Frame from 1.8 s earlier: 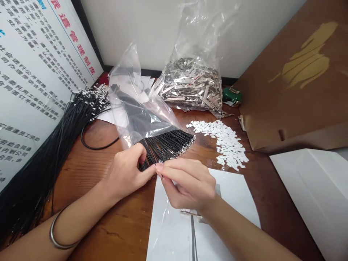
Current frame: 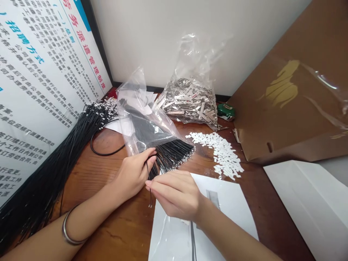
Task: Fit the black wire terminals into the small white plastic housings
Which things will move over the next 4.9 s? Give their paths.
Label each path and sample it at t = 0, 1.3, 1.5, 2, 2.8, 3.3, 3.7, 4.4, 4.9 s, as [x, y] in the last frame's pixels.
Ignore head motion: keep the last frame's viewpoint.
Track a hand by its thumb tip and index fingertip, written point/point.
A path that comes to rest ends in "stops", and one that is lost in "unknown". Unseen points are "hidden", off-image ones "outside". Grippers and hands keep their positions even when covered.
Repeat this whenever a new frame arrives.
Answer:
long black wire with metal terminal: [149, 178] [157, 203] [146, 199] [156, 215] [133, 212] [139, 219] [146, 223] [155, 224] [141, 224]
small white housing with short black lead: hidden [174, 164] [169, 157] [181, 149] [161, 166] [161, 170] [165, 160] [162, 164] [162, 163]
left hand: [154, 158]/[158, 151] [156, 186]/[151, 214] [152, 163]/[151, 172] [170, 180]/[172, 178] [166, 175]/[163, 193] [164, 175]/[159, 192] [166, 179]/[158, 197] [165, 177]/[160, 194] [162, 169]/[161, 181]
right hand: [153, 183]/[149, 188] [181, 147]/[180, 152] [171, 155]/[169, 160] [183, 147]/[182, 153] [163, 165]/[160, 168] [160, 165]/[162, 173] [167, 158]/[165, 163] [162, 163]/[161, 167] [162, 164]/[160, 165]

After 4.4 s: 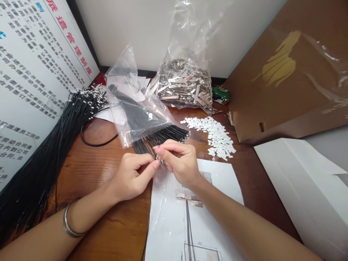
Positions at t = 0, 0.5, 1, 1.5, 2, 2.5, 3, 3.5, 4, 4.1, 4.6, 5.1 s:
long black wire with metal terminal: [151, 207] [137, 208] [140, 210] [149, 209] [145, 210] [145, 207] [140, 209] [142, 207] [143, 207] stops
small white housing with short black lead: [156, 150] [155, 149] [156, 151] [155, 150] [155, 150] [156, 147] [155, 148] [161, 141] [158, 146] stops
left hand: [159, 163]/[155, 179] [156, 155]/[155, 167] [158, 155]/[161, 159] [154, 152]/[159, 156] [156, 155]/[159, 162] [157, 155]/[162, 158] [155, 152]/[159, 155] [154, 147]/[152, 146] [156, 149]/[156, 151] stops
right hand: [155, 149]/[154, 153] [156, 150]/[154, 151] [156, 150]/[155, 152] [156, 150]/[156, 151] [156, 150]/[154, 152] [157, 149]/[154, 150] [157, 149]/[156, 150] [160, 144]/[160, 140] [157, 147]/[161, 147] [157, 147]/[161, 147] [158, 146]/[160, 146] [158, 147]/[157, 145]

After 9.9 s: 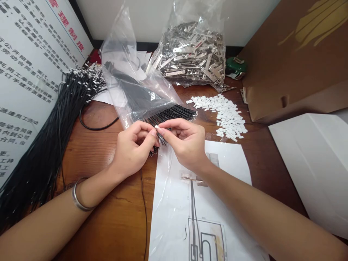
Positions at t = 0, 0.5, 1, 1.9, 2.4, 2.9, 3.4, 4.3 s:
long black wire with metal terminal: [143, 192] [143, 192] [143, 192] [138, 192] [137, 193] [133, 193] stops

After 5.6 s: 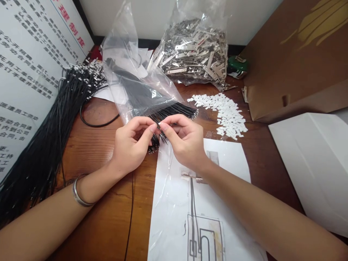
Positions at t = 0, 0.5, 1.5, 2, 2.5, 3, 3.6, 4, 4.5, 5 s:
left hand: [157, 126]/[156, 128] [158, 127]/[157, 129] [158, 128]/[156, 131] [160, 128]/[158, 131] [158, 126]/[155, 131] [159, 127]/[158, 130] [161, 130]/[160, 135] [160, 132]/[164, 136] [158, 131]/[161, 134] [156, 132]/[159, 132]

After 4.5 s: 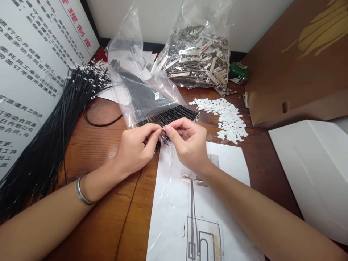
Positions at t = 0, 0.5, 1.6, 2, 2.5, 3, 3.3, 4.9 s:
long black wire with metal terminal: [134, 191] [135, 190] [131, 190] [132, 190] [130, 191] [131, 190] [133, 190] [66, 148]
left hand: [161, 132]/[164, 135] [159, 133]/[161, 133] [160, 133]/[161, 136] [162, 133]/[161, 134] [161, 131]/[160, 135] [161, 126]/[159, 131] [162, 127]/[159, 132] [96, 96]/[89, 98]
right hand: [163, 128]/[167, 134] [164, 128]/[167, 133] [165, 128]/[167, 134] [165, 127]/[166, 132] [163, 128]/[165, 134] [162, 130]/[160, 129] [163, 129]/[159, 128] [218, 108]/[212, 104]

